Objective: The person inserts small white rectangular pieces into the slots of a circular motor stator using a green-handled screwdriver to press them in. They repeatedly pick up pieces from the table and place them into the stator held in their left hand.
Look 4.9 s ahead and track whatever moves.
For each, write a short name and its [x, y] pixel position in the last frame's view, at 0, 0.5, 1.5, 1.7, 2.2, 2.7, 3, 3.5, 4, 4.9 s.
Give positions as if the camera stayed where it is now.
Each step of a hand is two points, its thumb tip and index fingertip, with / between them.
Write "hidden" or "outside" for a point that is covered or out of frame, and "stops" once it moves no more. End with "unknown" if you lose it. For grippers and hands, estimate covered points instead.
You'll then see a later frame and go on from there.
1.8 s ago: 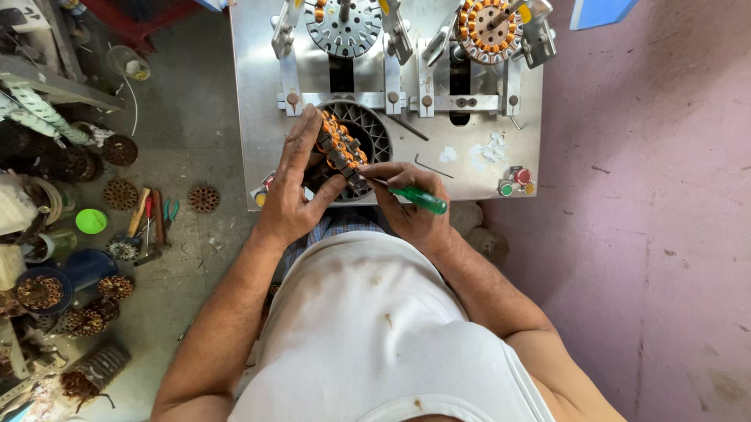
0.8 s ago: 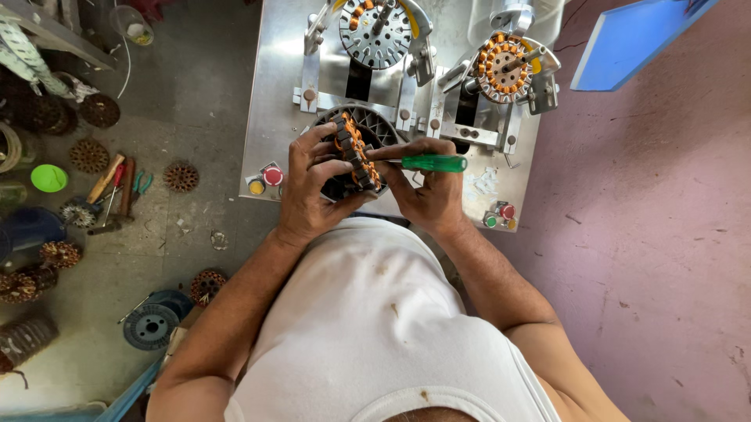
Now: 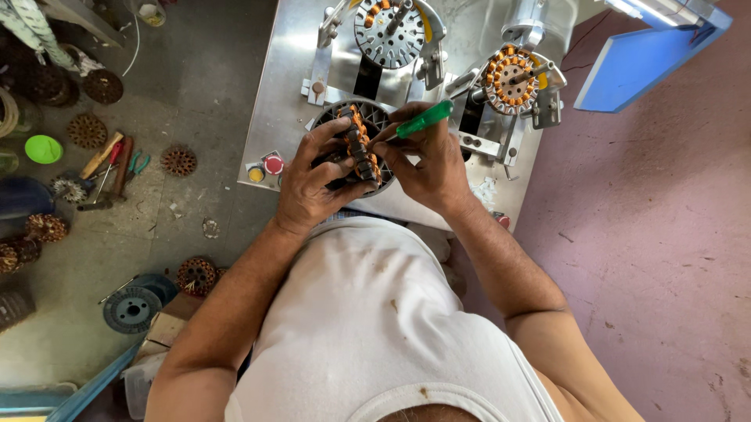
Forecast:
green-handled screwdriver: [408, 127] [406, 138] [406, 182] stops
small white rectangular piece: hidden hidden hidden hidden hidden hidden [478, 199] [421, 207] [384, 208] [384, 152]
left hand: [377, 188]/[346, 167] [378, 186]/[353, 163] [375, 197]/[347, 157] [378, 189]/[352, 157] [385, 176]/[365, 153] [416, 196]/[415, 183] [426, 209]/[430, 195] [418, 212]/[416, 200] [380, 223]/[372, 217] [370, 166]/[365, 113]
right hand: [379, 147]/[402, 115] [377, 152]/[396, 124] [455, 201]/[460, 197] [478, 206]/[485, 200] [476, 203]/[482, 201] [468, 202]/[474, 197] [476, 197]/[477, 190] [419, 211]/[426, 201] [390, 218]/[391, 212] [387, 158]/[392, 151]

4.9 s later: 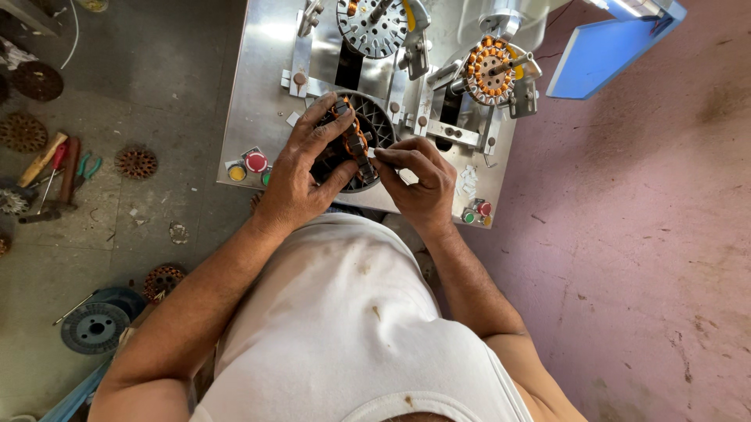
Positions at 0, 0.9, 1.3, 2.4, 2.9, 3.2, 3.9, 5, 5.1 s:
copper-wound motor stator: [354, 140] [351, 137] [354, 138] [353, 138] [344, 139] [344, 137] [340, 136] [332, 145] [330, 144]
small white rectangular piece: [371, 152] [365, 153] [364, 154] [362, 161] [356, 151] [354, 151] [350, 150] hidden hidden
left hand: [357, 168]/[351, 113] [356, 168]/[349, 121] [353, 168]/[346, 120] [352, 171]/[343, 130] [341, 164]/[326, 140] [342, 166]/[331, 146] [334, 165]/[325, 144] [339, 179]/[347, 153] [336, 177]/[345, 153]
right hand: [375, 159]/[380, 152] [372, 159]/[371, 155] [369, 155]/[373, 151] [365, 157]/[364, 147] [369, 151]/[365, 140] [363, 156]/[360, 143] [367, 151]/[362, 139] [401, 194]/[401, 179] [405, 196]/[404, 176]

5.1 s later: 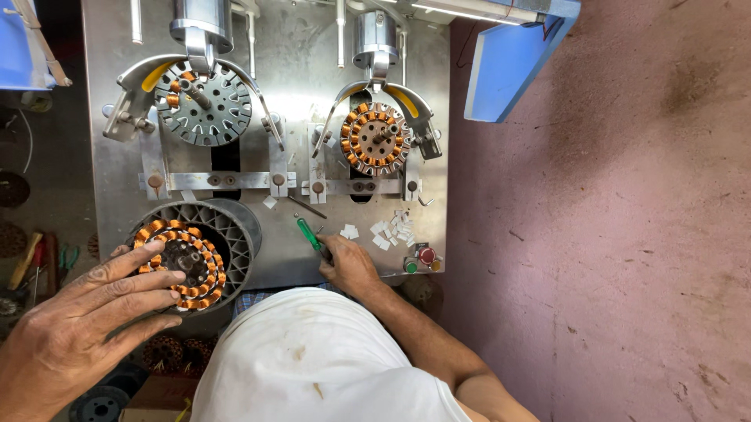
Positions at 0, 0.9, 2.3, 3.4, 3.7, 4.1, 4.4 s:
copper-wound motor stator: [180, 264] [174, 286] [163, 338] [109, 321] [102, 325] [106, 322] [121, 346]
green-handled screwdriver: [317, 244] [328, 264] [261, 315] [191, 330] [176, 324] [173, 313] [209, 320]
left hand: [167, 326]/[170, 295] [174, 340]/[176, 306] [168, 362]/[174, 341] [161, 338]/[86, 300] [155, 335]/[74, 303] [152, 338]/[80, 301] [162, 365]/[114, 345]
right hand: [324, 262]/[320, 239] [307, 274]/[316, 256] [226, 317]/[262, 294] [174, 327]/[190, 308] [160, 325]/[174, 299] [162, 317]/[177, 283] [192, 325]/[216, 287]

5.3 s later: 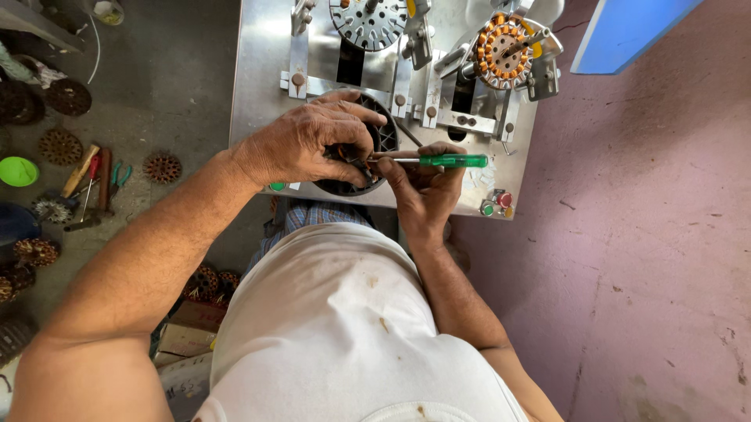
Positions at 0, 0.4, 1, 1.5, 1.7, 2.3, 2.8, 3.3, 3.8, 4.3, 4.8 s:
copper-wound motor stator: [350, 155] [355, 137] [349, 147] [329, 142] [334, 139] [345, 137] [347, 133] [342, 134] stops
green-handled screwdriver: [427, 161] [418, 160] [397, 159] [432, 191] [437, 191] [426, 175] [397, 191] [420, 158] [409, 172] [410, 152] [402, 151]
left hand: [360, 186]/[361, 157] [352, 164]/[354, 110] [345, 165]/[346, 106] [350, 179]/[322, 87] [363, 180]/[329, 88] [350, 166]/[339, 101] [351, 164]/[342, 104] [345, 164]/[337, 106] [342, 166]/[335, 110] [357, 181]/[326, 142] [359, 176]/[319, 162]
right hand: [391, 161]/[428, 149] [392, 147]/[399, 136] [363, 159]/[374, 154] [427, 183]/[424, 169] [430, 187]/[427, 182] [404, 170]/[425, 158] [374, 168]/[395, 165] [385, 155]/[418, 142] [372, 162]/[399, 155] [370, 147]/[401, 135] [357, 140]/[379, 128]

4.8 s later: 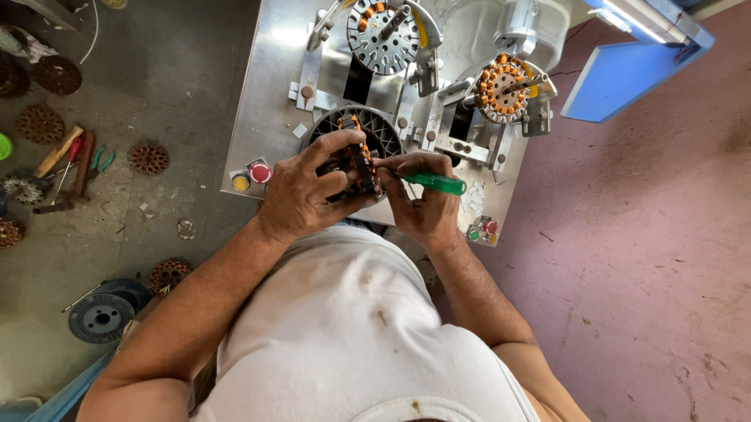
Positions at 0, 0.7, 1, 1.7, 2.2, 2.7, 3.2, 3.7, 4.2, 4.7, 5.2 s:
copper-wound motor stator: [360, 156] [359, 148] [355, 151] [345, 151] [343, 136] [343, 136] [343, 136] [343, 136] [343, 136] [369, 147] [369, 143]
green-handled screwdriver: [418, 178] [416, 158] [433, 155] [395, 187] stops
small white rectangular piece: hidden hidden hidden hidden hidden [473, 185] [472, 173] [470, 176] [428, 189] [390, 165] [386, 159]
left hand: [378, 198]/[344, 182] [375, 193]/[348, 178] [372, 196]/[349, 168] [362, 193]/[356, 160] [381, 192]/[359, 162] [456, 208]/[458, 190] [475, 178]/[468, 170] [468, 181]/[467, 171] [416, 189]/[406, 178] [378, 175]/[374, 120] [372, 168]/[368, 118]
right hand: [381, 165]/[405, 157] [382, 162]/[398, 147] [414, 172]/[431, 154] [449, 207]/[453, 201] [459, 199]/[464, 193] [472, 184]/[473, 183] [472, 177]/[472, 174] [470, 183]/[474, 171] [434, 195]/[438, 183] [394, 172]/[399, 164] [389, 165]/[396, 160]

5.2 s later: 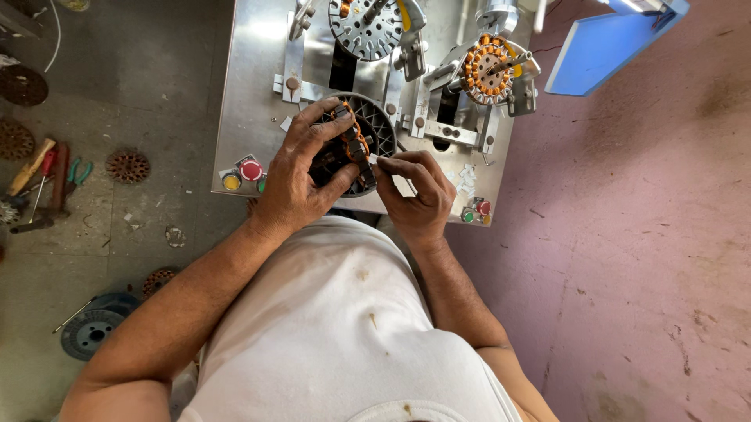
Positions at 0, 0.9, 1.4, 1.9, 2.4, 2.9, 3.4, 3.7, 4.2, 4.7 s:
copper-wound motor stator: [354, 143] [358, 147] [357, 146] [352, 143] [345, 143] [341, 144] [341, 146] [340, 149] [333, 150] [323, 147]
small white rectangular piece: [373, 159] [367, 163] [368, 165] [359, 162] [354, 158] [346, 160] hidden hidden hidden hidden
left hand: [359, 170]/[351, 119] [352, 172]/[347, 128] [352, 174]/[345, 128] [352, 178]/[336, 117] [336, 176]/[314, 136] [332, 175]/[323, 162] [333, 175]/[328, 164] [332, 175]/[325, 164] [354, 191]/[317, 110] [367, 189]/[332, 95]
right hand: [377, 166]/[383, 160] [373, 170]/[373, 162] [376, 170]/[377, 166] [363, 165]/[364, 155] [368, 158]/[364, 145] [358, 163]/[354, 150] [351, 163]/[353, 154] [351, 167]/[357, 146] [414, 197]/[419, 193] [397, 209]/[403, 197]

